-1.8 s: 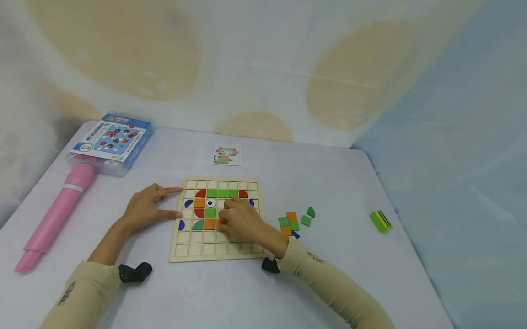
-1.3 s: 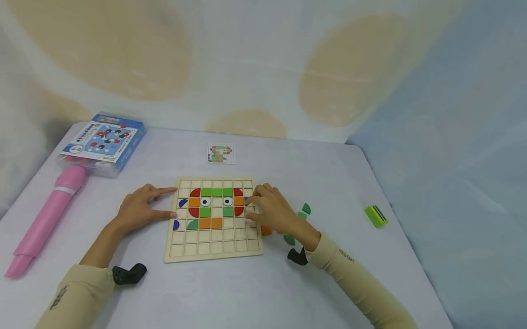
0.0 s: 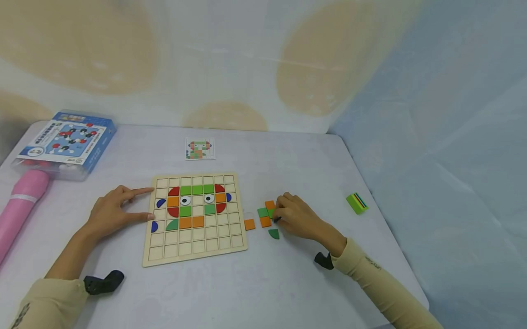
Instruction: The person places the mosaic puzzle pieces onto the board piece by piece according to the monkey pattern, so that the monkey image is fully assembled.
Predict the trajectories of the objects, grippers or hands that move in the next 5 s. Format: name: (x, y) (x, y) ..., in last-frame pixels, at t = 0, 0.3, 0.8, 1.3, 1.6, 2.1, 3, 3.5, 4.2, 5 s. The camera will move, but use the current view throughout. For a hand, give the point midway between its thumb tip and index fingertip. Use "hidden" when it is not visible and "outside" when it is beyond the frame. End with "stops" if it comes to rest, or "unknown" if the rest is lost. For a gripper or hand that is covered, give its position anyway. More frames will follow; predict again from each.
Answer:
blue semicircle tile: (277, 219) (278, 219) (276, 221) (275, 221) (275, 221) (275, 220) (181, 234) (161, 236) (155, 239) (154, 240)
right hand: (278, 221) (280, 220) (279, 219) (277, 224) (278, 224) (275, 223) (183, 235) (159, 239) (161, 239) (270, 215)

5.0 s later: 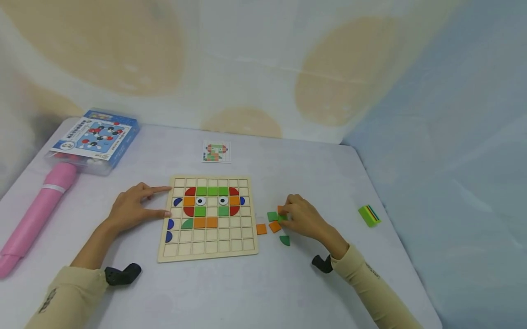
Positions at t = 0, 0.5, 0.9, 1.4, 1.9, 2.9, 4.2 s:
lime green square tile: (282, 218) (256, 220) (191, 234) (185, 235) stops
mint green square tile: (273, 217) (273, 217) (273, 217) (273, 217) (271, 212) (201, 235) (198, 234)
right hand: (281, 220) (254, 222) (190, 236) (187, 236) (266, 214) (201, 236) (274, 228)

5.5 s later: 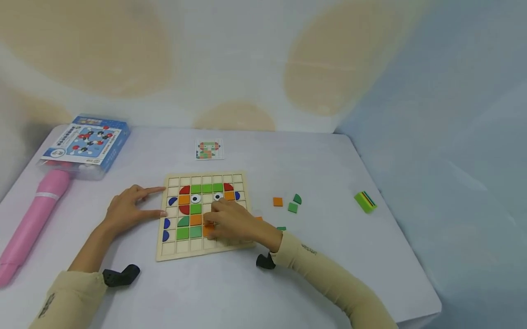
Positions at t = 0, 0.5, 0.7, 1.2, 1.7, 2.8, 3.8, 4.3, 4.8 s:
green quarter-circle tile: (297, 198) (297, 197) (297, 197) (298, 195) (296, 194) (167, 247) stops
orange square tile: (278, 202) (278, 202) (278, 202) (278, 202) (278, 202) (278, 202) (277, 202) (277, 202) (221, 229)
right hand: (209, 232) (296, 199) (297, 201) (305, 194) (298, 198) (173, 249) (252, 208) (281, 204) (224, 231)

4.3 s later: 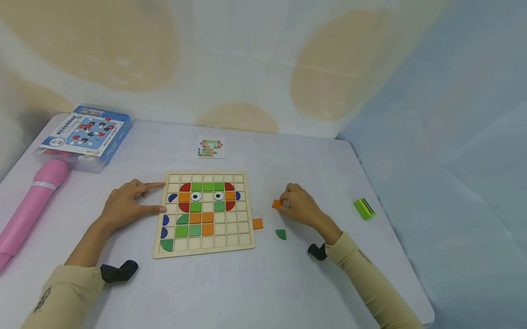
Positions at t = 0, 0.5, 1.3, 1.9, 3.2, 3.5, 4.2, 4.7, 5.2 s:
orange square tile: (278, 205) (220, 229) (180, 244) stops
mint green square tile: (293, 210) (293, 210) (293, 210) (293, 210) (197, 241) stops
orange square tile: (258, 224) (258, 224) (258, 224) (258, 224) (258, 224) (258, 224) (259, 222) (215, 241) (206, 241)
right hand: (281, 207) (223, 232) (185, 243) (221, 226) (198, 243) (193, 245) (263, 224) (220, 241) (210, 241)

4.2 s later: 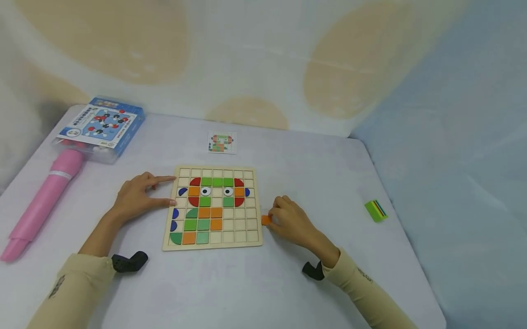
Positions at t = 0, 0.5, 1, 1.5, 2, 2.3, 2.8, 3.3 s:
orange square tile: (267, 220) (223, 237) (214, 237) stops
right hand: (271, 222) (228, 237) (219, 237) (212, 238) (257, 224) (291, 234) (292, 230) (292, 230)

